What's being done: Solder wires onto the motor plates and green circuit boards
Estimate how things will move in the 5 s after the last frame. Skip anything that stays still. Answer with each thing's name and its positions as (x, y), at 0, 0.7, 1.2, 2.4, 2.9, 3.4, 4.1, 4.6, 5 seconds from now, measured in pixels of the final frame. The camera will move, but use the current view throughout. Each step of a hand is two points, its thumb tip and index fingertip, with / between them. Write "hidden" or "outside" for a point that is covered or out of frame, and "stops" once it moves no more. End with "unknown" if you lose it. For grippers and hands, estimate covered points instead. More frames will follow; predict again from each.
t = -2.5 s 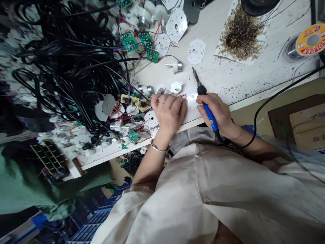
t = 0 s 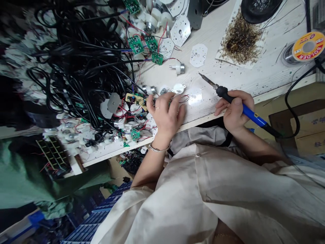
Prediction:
blue soldering iron: (238, 104) (229, 97) (204, 78) (197, 85) (210, 94) (281, 76) (288, 78) (228, 102) (224, 100)
white octagonal plate: (194, 97) (163, 101) (90, 81) (88, 93) stops
white octagonal plate: (198, 55) (198, 55) (199, 58) (188, 93) (189, 93) stops
green circuit board with wires: hidden (147, 115) (108, 120) stops
left hand: (183, 105)/(182, 97) (137, 101)/(139, 101) (84, 102)/(76, 99) (177, 97)/(176, 98) (183, 96)/(184, 97) (181, 95)/(184, 93) (181, 96)/(184, 95) (182, 95)/(185, 99) (183, 98)/(185, 100)
right hand: (235, 99)/(228, 93) (218, 100)/(216, 89) (201, 80)/(192, 71) (197, 88)/(186, 80) (202, 97)/(198, 88) (284, 56)/(274, 55) (291, 57)/(277, 59) (223, 89)/(216, 96) (216, 89)/(211, 97)

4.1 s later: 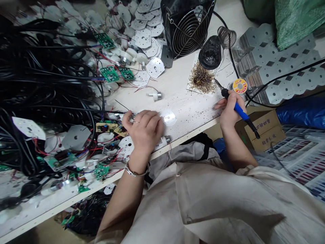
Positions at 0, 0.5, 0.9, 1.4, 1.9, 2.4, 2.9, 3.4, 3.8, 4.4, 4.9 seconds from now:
blue soldering iron: (235, 104) (201, 124) (198, 123) (200, 121) (198, 122) (198, 124) (195, 123) (178, 126) (179, 126) (180, 126) (197, 127)
left hand: (159, 121)/(162, 120) (161, 120)/(163, 123) (161, 122)/(164, 124) (162, 122)/(164, 125) (161, 122)/(165, 123) (162, 122)/(164, 125) (162, 122)/(164, 124) (129, 108)/(125, 102) (153, 117)/(154, 112) (161, 121)/(163, 124) (160, 122)/(163, 124)
right hand: (232, 93)/(226, 92) (196, 115)/(191, 119) (190, 115)/(187, 120) (192, 113)/(188, 119) (190, 114)/(186, 119) (189, 116)/(184, 120) (187, 123)/(184, 114) (172, 130)/(166, 120) (172, 129)/(166, 119) (173, 131)/(168, 120) (189, 120)/(184, 122)

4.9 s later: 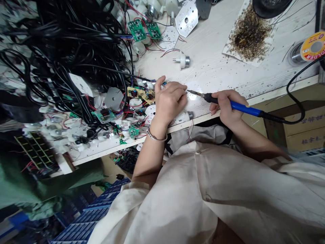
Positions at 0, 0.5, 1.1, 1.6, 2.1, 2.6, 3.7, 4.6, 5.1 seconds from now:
blue soldering iron: (228, 103) (228, 103) (226, 101) (229, 101) (230, 99) (227, 101) (212, 97) (287, 72) (287, 73)
white octagonal plate: (193, 91) (193, 91) (193, 91) (193, 91) (193, 91) (193, 91) (198, 87) (194, 86) (194, 86)
left hand: (184, 93)/(186, 97) (184, 93)/(186, 97) (184, 93)/(185, 97) (185, 92)/(186, 97) (185, 92)/(186, 97) (184, 93)/(186, 98) (182, 134)/(192, 132) (179, 103)/(181, 93) (181, 101)/(183, 98)
right hand: (219, 93)/(211, 96) (219, 92)/(210, 96) (218, 92)/(210, 95) (220, 90)/(212, 94) (223, 88)/(213, 92) (219, 98)/(217, 90) (203, 99)/(199, 87) (284, 56)/(277, 48) (285, 59)/(279, 50)

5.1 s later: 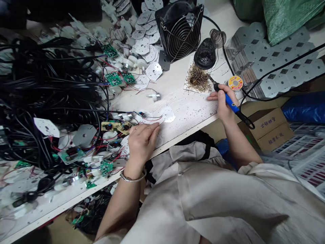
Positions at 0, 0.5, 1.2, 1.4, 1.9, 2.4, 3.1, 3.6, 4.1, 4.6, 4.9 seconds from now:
blue soldering iron: (226, 98) (226, 99) (198, 117) (197, 117) (193, 119) (193, 119) (192, 118) (196, 116) (198, 117) (197, 119) (195, 118)
narrow circuit board on black cable: (142, 114) (142, 114) (140, 104) stops
left hand: (158, 128)/(159, 125) (159, 122)/(160, 124) (160, 114)/(162, 115) (158, 116)/(161, 118) (158, 117)/(161, 120) (158, 117)/(161, 120) (158, 117)/(161, 120) (159, 117)/(161, 120) (154, 139)/(151, 128) (155, 126)/(159, 129) (159, 116)/(161, 118)
right hand: (221, 91)/(218, 85) (221, 92)/(217, 88) (191, 111)/(187, 112) (189, 113)/(186, 114) (185, 115)/(181, 116) (185, 114)/(182, 115) (184, 114)/(181, 115) (190, 114)/(187, 111) (193, 115)/(188, 110) (191, 115)/(187, 112) (189, 116)/(185, 113)

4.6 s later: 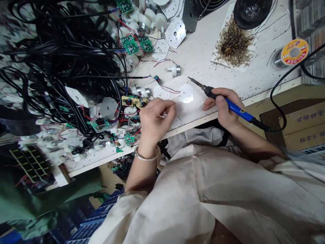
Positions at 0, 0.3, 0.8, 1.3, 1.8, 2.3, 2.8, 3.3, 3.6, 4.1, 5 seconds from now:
blue soldering iron: (224, 102) (222, 101) (218, 100) (217, 100) (221, 98) (227, 100) (230, 101) (230, 101) (228, 103) (229, 102) (221, 101)
white octagonal plate: (186, 94) (186, 94) (186, 94) (186, 94) (186, 94) (186, 94) (186, 94) (184, 94) (11, 104) hidden hidden
small motor with wires: (164, 115) hidden hidden hidden hidden hidden hidden hidden (142, 102) hidden hidden
narrow circuit board on black cable: (157, 79) (157, 79) (157, 79) (157, 79) (157, 79) (157, 79) (157, 79) (144, 83) (132, 87) hidden hidden
left hand: (173, 105)/(176, 108) (177, 94)/(180, 96) (175, 96)/(179, 98) (176, 96)/(179, 99) (176, 96)/(178, 99) (177, 96)/(179, 98) (174, 100)/(173, 90) (169, 91)/(170, 94) (89, 88)/(89, 90) unknown
right hand: (218, 97)/(212, 91) (215, 97)/(209, 93) (210, 95)/(203, 96) (208, 95)/(202, 95) (215, 91)/(207, 93) (221, 93)/(213, 91) (225, 93)/(216, 90) (224, 97)/(217, 91) (223, 98)/(217, 92) (222, 101)/(220, 91) (212, 102)/(213, 89)

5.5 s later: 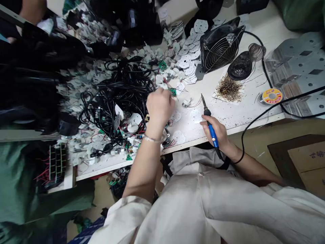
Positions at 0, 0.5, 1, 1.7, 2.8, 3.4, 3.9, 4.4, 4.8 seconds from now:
blue soldering iron: (210, 126) (207, 127) (207, 128) (223, 129) (223, 126) (222, 125) (239, 127) (263, 112) (263, 113)
left hand: (170, 99)/(170, 99) (181, 123)/(184, 122) (188, 120)/(188, 121) (190, 120)/(191, 122) (190, 118)/(191, 121) (189, 118)/(191, 121) (189, 118)/(190, 121) (183, 128)/(189, 123) (184, 123)/(187, 124)
right hand: (204, 127)/(201, 117) (201, 127)/(198, 119) (200, 129)/(197, 120) (217, 122)/(209, 123) (216, 118)/(209, 120) (216, 118)/(208, 121) (238, 117)/(227, 115) (261, 102)/(254, 98) (263, 101)/(255, 99)

